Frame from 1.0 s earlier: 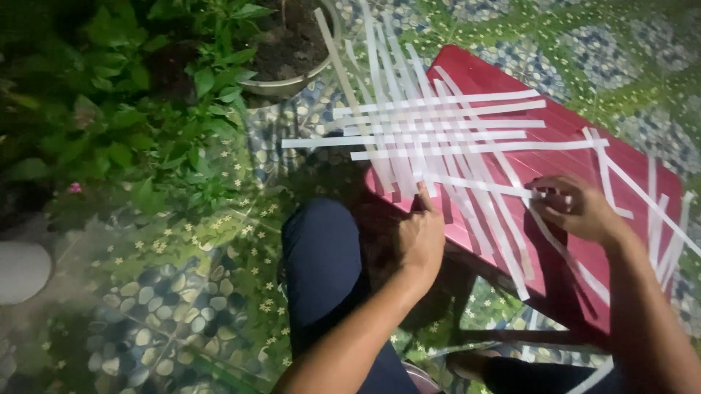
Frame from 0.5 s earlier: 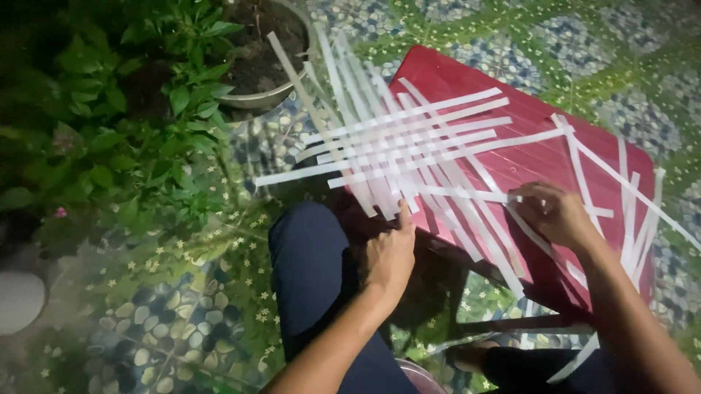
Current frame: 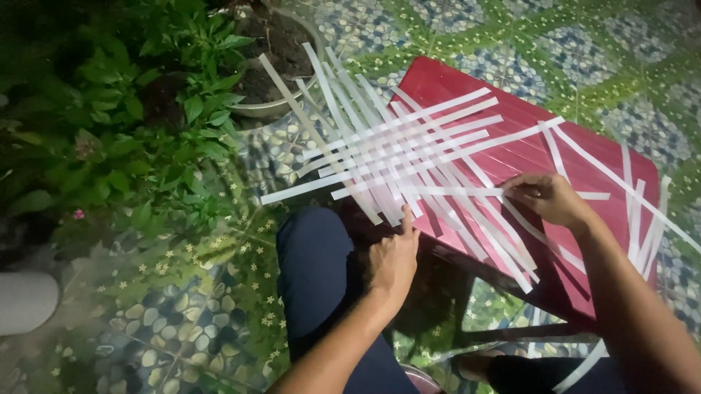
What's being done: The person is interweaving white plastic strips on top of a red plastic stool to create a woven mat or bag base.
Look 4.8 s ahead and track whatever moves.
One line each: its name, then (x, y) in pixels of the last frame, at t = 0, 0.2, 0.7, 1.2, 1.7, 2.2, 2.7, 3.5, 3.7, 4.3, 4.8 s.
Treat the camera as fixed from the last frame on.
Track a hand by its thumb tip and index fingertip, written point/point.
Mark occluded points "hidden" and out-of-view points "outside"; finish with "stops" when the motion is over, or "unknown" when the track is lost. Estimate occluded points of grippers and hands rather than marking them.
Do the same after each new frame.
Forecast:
white plastic strip: (498, 193) (497, 190) (494, 179) (492, 168) (495, 173) (495, 177) (500, 177) (506, 186) (506, 186) (527, 192) (514, 198)
left hand: (415, 235)/(405, 208) (415, 235)/(405, 209) (415, 236)/(405, 208) (416, 238)/(405, 208) (415, 239)/(405, 209) (416, 238)/(404, 209) (416, 240)/(404, 209) (412, 242)/(406, 212) (414, 241)/(404, 209) (407, 248)/(405, 212) (409, 260)/(407, 224)
right hand: (511, 196)/(500, 190) (511, 189)/(498, 186) (495, 179)/(483, 178) (480, 168)/(470, 166) (492, 173)/(484, 177) (484, 183)/(473, 180) (497, 181)/(482, 180) (498, 189)/(490, 194) (500, 189)/(489, 185) (519, 196)/(505, 191) (509, 201)/(501, 187)

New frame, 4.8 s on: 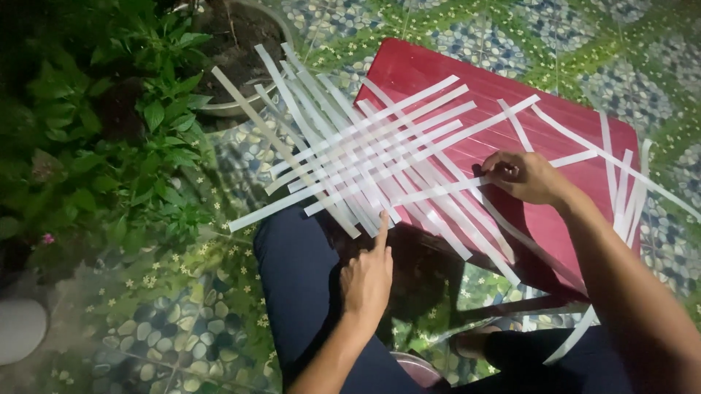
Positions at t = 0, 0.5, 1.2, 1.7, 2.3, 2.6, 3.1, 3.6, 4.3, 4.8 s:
white plastic strip: (492, 178) (486, 181) (494, 178) (524, 185) (523, 191) (528, 205) (539, 245) (535, 251) (541, 258) (540, 248)
woven mat of white plastic strips: (360, 159) (357, 163) (367, 162) (395, 148) (394, 148) (393, 147) (392, 148) (392, 149) (396, 149) (398, 146)
left hand: (389, 253)/(385, 217) (418, 244)/(402, 212) (389, 193)/(398, 177) (409, 190)/(425, 172) (408, 191)/(423, 185) stops
right hand: (487, 182)/(478, 169) (469, 183)/(454, 171) (455, 193)/(454, 183) (460, 222)/(447, 195) (432, 241)/(430, 209) (437, 230)/(433, 223) (428, 224)/(422, 211) (426, 215)/(423, 209) (502, 231)/(494, 218) (519, 245)/(507, 228)

